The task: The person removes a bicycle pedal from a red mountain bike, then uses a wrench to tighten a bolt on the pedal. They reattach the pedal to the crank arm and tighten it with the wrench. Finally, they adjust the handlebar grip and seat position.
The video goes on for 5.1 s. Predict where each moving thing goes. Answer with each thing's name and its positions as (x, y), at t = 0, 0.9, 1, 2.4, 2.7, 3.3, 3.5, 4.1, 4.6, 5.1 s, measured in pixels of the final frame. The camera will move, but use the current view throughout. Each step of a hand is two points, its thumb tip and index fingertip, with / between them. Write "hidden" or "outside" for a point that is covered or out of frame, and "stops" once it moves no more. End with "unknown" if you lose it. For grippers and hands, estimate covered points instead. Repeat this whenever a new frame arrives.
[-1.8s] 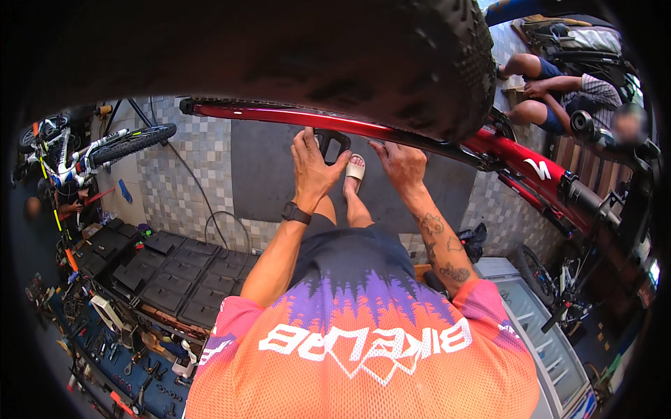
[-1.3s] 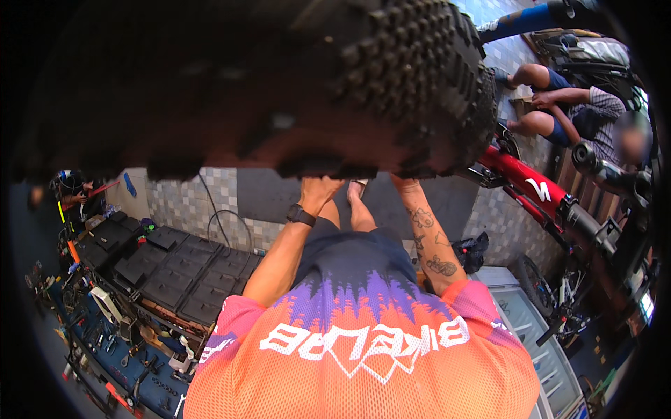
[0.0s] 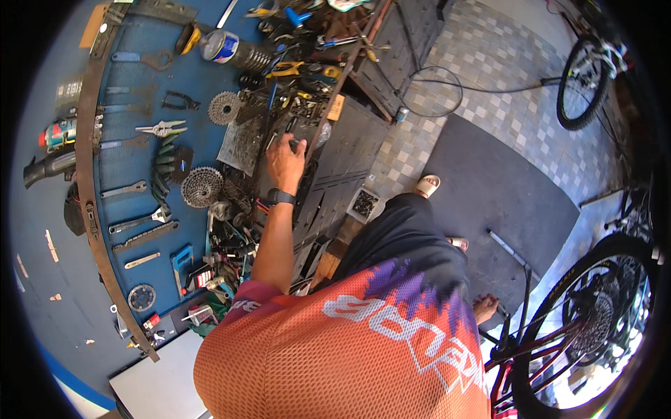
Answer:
black platform pedal: (295, 146) (603, 131) (622, 149) (629, 312) (600, 350) (533, 376) (521, 377) (514, 379) stops
silver wrench: hidden (552, 266) (553, 267) (553, 156) (570, 140) (604, 299) (564, 351) (551, 340) (523, 353) (522, 354)
left hand: (302, 142)/(292, 137) (600, 118)/(597, 119) (622, 138)/(619, 139) (631, 298)/(634, 299) (602, 355)/(597, 353) (535, 381)/(529, 376) (523, 383)/(518, 376) (514, 385)/(511, 377) stops
right hand: (488, 296)/(487, 295) (554, 262)/(546, 264) (554, 264)/(546, 265) (555, 162)/(554, 154) (571, 147)/(570, 143) (604, 303)/(606, 296) (562, 357)/(563, 351) (558, 334)/(551, 335) (537, 336)/(527, 349) (533, 341)/(524, 351)

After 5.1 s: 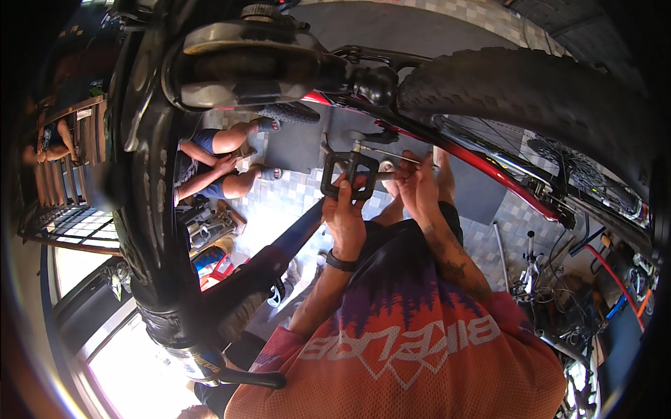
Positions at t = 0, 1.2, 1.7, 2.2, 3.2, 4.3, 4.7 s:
black platform pedal: (349, 175) (353, 159) (348, 172) (346, 172) hidden (363, 180) (366, 175)
silver wrench: (396, 156) (337, 137) (411, 163) (403, 160) hidden hidden (390, 164)
left hand: (341, 183)/(346, 172) (344, 187)/(351, 179) (341, 179)/(346, 166) (340, 179)/(345, 166) (339, 162)/(324, 150) (344, 150)/(339, 145) (362, 162)/(357, 145)
right hand: (431, 154)/(404, 153) (298, 136)/(301, 138) (426, 167)/(411, 163) (419, 161)/(401, 155) (289, 130)/(291, 128) (340, 155)/(337, 148) (407, 185)/(419, 178)

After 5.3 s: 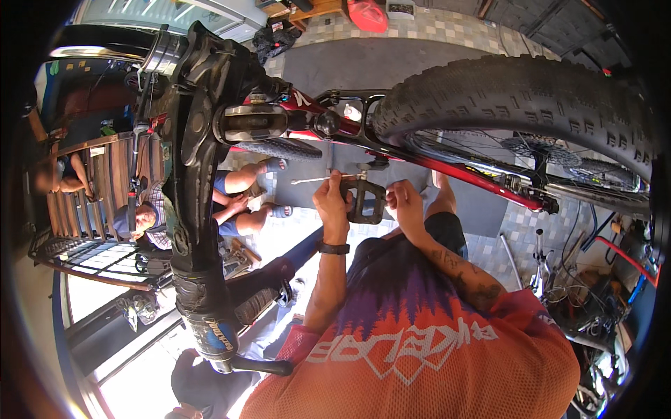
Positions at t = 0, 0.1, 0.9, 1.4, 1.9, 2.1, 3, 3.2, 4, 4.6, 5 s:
black platform pedal: (363, 201) (367, 203) (379, 199) (380, 203) (380, 206) (379, 205) (379, 204) (384, 205) (381, 200) (390, 205) (393, 202)
silver wrench: (320, 179) (336, 179) (408, 191) (323, 189) hidden hidden hidden hidden (344, 181) (396, 185) (425, 187)
left hand: (334, 171)/(348, 179) (345, 173)/(358, 181) (385, 194)/(378, 179) (359, 184)/(357, 180) (361, 175)/(373, 181) (356, 176)/(365, 182) (355, 176)/(370, 176) (367, 177)/(375, 181) (367, 179)/(370, 178) (369, 178)/(378, 180) (388, 186)/(382, 174)
right hand: (379, 191)/(379, 188) (371, 191)/(369, 187) (427, 211)/(427, 198) (356, 196)/(356, 188) (380, 196)/(365, 183) (374, 196)/(365, 186) (386, 186)/(385, 174) (378, 184)/(363, 179) (398, 201)/(401, 189) (377, 195)/(372, 188) (444, 200)/(445, 192)

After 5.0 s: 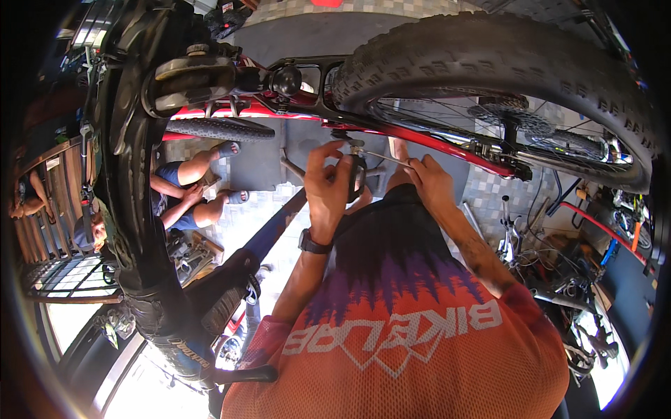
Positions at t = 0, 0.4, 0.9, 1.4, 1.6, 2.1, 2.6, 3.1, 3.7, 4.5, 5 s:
silver wrench: (388, 158) (303, 155) (346, 159) (387, 165) (328, 172) (301, 152) (326, 147) (343, 151) (323, 153) (359, 210) (399, 212)
left hand: (349, 159)/(342, 147) (323, 147)/(334, 146) (322, 149)/(335, 151) (346, 160)/(340, 146) (356, 164)/(349, 145) (305, 142)/(325, 146) (314, 140)/(310, 142) (328, 143)/(333, 151) (319, 157)/(320, 156) (368, 217)/(374, 224) (405, 216)/(410, 224)
right hand: (409, 171)/(409, 162) (371, 165)/(372, 156) (341, 165)/(335, 166) (402, 181)/(406, 167) (347, 186)/(349, 168) (364, 159)/(366, 155) (347, 165)/(354, 167) (347, 166)/(353, 166) (359, 165)/(362, 165) (549, 168)/(540, 163) (537, 193)/(536, 196)

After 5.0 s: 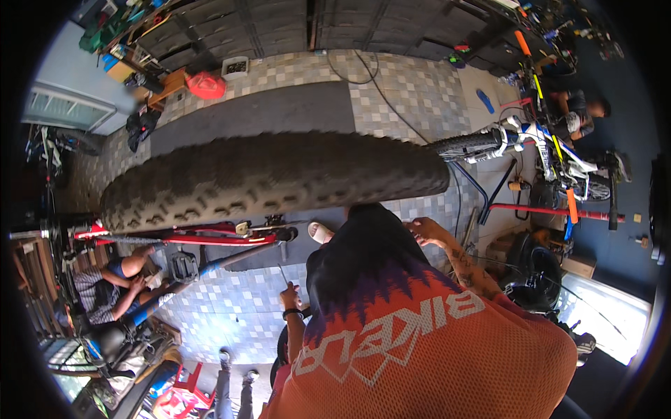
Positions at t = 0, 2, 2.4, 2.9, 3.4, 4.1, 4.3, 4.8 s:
red mountain bike: (142, 236) (142, 236) (142, 236) (142, 236) (142, 236) (108, 229) (79, 228) (113, 219)
silver wrench: (285, 278) outside outside hidden hidden hidden hidden hidden
left hand: (291, 280)/(299, 287) (290, 89)/(293, 91) (221, 107)/(223, 110) (206, 127)/(205, 132) (99, 241)/(75, 269) (102, 294)/(104, 321) (99, 276)/(102, 295) (73, 192)/(86, 210)
right hand: (408, 222)/(410, 226) outside outside outside (27, 170)/(30, 188) unknown

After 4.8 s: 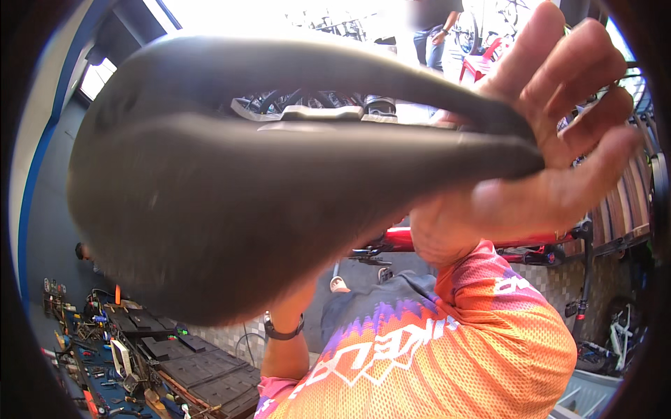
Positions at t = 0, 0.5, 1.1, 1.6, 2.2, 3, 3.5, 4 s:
red mountain bike: (419, 239) (454, 243) (427, 260) (435, 291) (430, 296) (384, 307) (361, 314) (359, 312)
left hand: (324, 248)/(300, 222) (329, 240)/(318, 239) (352, 257)/(353, 253) (390, 322)/(388, 316) (358, 333)/(344, 342) (295, 325)/(287, 330) (263, 311)/(262, 318) (376, 347)/(381, 343)
right hand: (623, 121)/(592, 66) (580, 135)/(528, 71) (552, 246)/(524, 212) (548, 365)/(530, 349) (450, 350)/(470, 338) (459, 404)/(456, 411) outside outside

